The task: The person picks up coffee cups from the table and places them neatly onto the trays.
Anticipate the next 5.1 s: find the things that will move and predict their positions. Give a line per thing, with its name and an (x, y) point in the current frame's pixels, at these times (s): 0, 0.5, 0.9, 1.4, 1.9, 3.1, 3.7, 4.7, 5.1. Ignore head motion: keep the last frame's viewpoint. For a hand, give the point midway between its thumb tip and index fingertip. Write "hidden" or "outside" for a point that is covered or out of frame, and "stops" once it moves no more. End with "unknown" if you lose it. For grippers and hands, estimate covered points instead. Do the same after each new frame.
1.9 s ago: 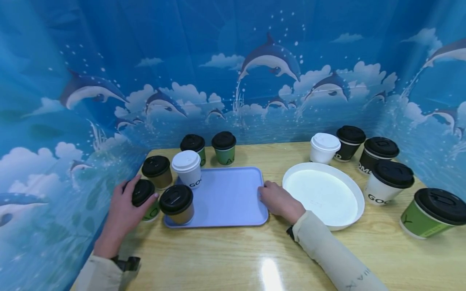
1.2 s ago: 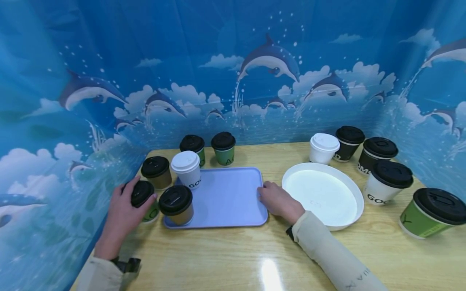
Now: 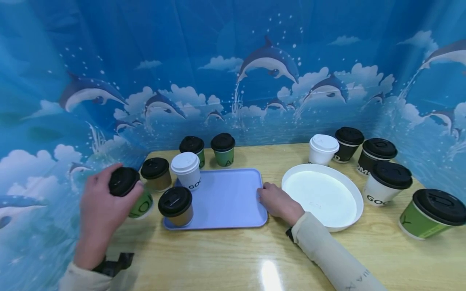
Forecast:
green paper coffee cup with black lid: (133, 192) (135, 197) (156, 194) (184, 186) (213, 180) (223, 163) (221, 165) stops
left hand: (128, 174) (129, 172) (155, 167) (189, 166) (214, 165) (232, 155) (227, 156) (228, 162) (227, 162)

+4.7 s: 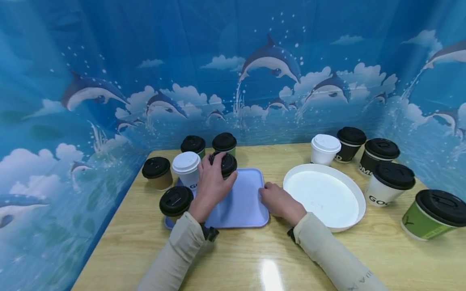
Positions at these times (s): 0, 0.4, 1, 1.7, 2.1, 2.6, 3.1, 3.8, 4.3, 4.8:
left hand: (229, 162) (228, 162) (228, 162) (226, 165) (225, 164) (225, 164) (224, 162) (224, 161) (226, 163) (224, 151)

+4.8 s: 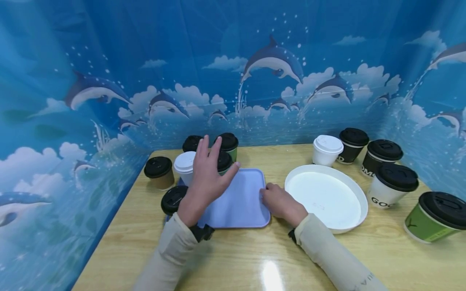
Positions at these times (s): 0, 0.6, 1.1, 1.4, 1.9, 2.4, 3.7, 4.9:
left hand: (226, 151) (156, 139) (145, 152) (141, 156) (145, 162) unknown

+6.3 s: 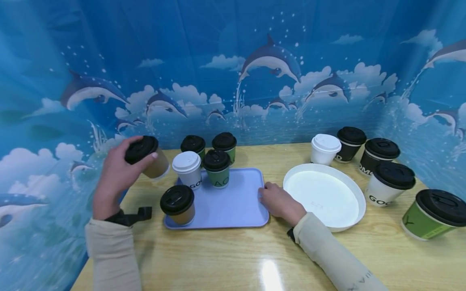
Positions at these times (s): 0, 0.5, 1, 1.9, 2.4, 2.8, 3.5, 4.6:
brown paper coffee cup with black lid: (148, 158) (155, 156) (163, 158) (180, 167) (185, 171) (187, 175) (195, 185) (203, 188)
left hand: (147, 143) (153, 142) (163, 145) (182, 157) (190, 162) (192, 166) (201, 177) (208, 176)

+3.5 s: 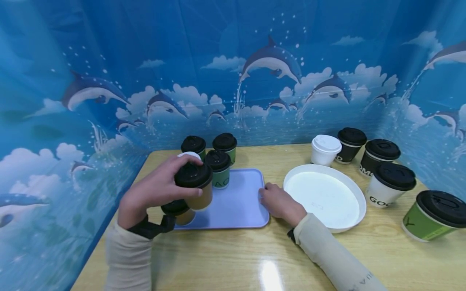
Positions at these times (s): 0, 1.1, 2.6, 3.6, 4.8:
brown paper coffee cup with black lid: (195, 185) (203, 188) (204, 194) (205, 200) (209, 204)
left hand: (201, 178) (209, 177) (207, 182) (207, 187) (212, 193)

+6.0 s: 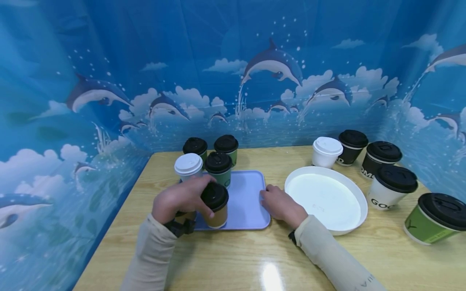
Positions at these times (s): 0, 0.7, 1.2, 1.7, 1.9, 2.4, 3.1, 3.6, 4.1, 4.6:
left hand: (215, 198) (215, 200) (216, 199) (218, 197) (219, 196) (220, 192) (208, 164) (196, 146) (194, 140) (199, 142)

